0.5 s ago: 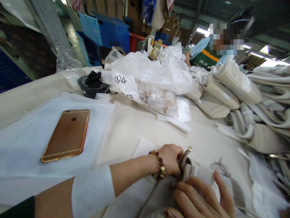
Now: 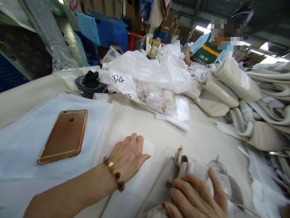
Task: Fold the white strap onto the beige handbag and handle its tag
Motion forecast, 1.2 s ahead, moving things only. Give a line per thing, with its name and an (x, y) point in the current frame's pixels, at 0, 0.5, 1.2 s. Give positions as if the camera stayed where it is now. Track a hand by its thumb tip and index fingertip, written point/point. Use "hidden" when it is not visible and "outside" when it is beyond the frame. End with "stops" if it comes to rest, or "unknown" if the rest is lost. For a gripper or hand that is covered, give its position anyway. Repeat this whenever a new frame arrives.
white paper-wrapped strap: (138, 185) (144, 186) (158, 189)
left hand: (148, 156)/(143, 150) (151, 175)/(142, 175) (172, 176)/(169, 174)

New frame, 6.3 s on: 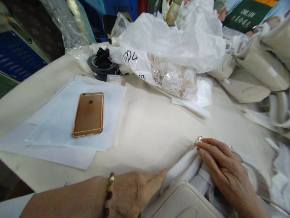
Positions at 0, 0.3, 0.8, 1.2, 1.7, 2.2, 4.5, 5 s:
white paper-wrapped strap: (178, 171) (174, 171) (174, 168) (173, 165) (165, 161) (169, 140) stops
left hand: (155, 200)/(168, 178) (152, 200)/(151, 197) (156, 190)/(158, 198) (162, 192)/(158, 198) unknown
right hand: (200, 152)/(194, 146) (199, 153)/(193, 146) (198, 150)/(191, 146) (198, 150)/(191, 145) (198, 149)/(191, 147) outside outside unknown

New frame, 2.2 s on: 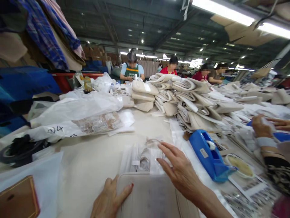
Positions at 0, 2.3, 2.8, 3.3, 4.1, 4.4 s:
beige handbag: (147, 195) hidden hidden (169, 165) stops
small hang tag with string: hidden (210, 134) (236, 136) (226, 132) (172, 136) (174, 136)
right hand: (160, 161)/(158, 147) (207, 133)/(209, 135) (240, 119)/(237, 123) (229, 115)/(230, 119) (174, 131)/(173, 128) (171, 141)/(170, 132)

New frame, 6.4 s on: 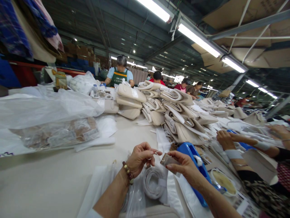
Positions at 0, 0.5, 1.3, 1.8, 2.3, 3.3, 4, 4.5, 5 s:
small hang tag with string: (168, 160) (175, 162) (161, 162) (161, 157) (157, 160) (159, 160) (157, 160) (151, 148) (149, 148)
left hand: (155, 154)/(149, 153) (145, 146)/(145, 142) (149, 149)/(147, 149) (140, 165)/(145, 164) unknown
right hand: (167, 168)/(166, 158) (174, 167)/(172, 161) (156, 148)/(158, 155) (151, 150)/(150, 152) (149, 159)/(147, 158) (152, 160)/(150, 159) (150, 159)/(146, 157) (152, 145)/(149, 145) (147, 151)/(144, 151)

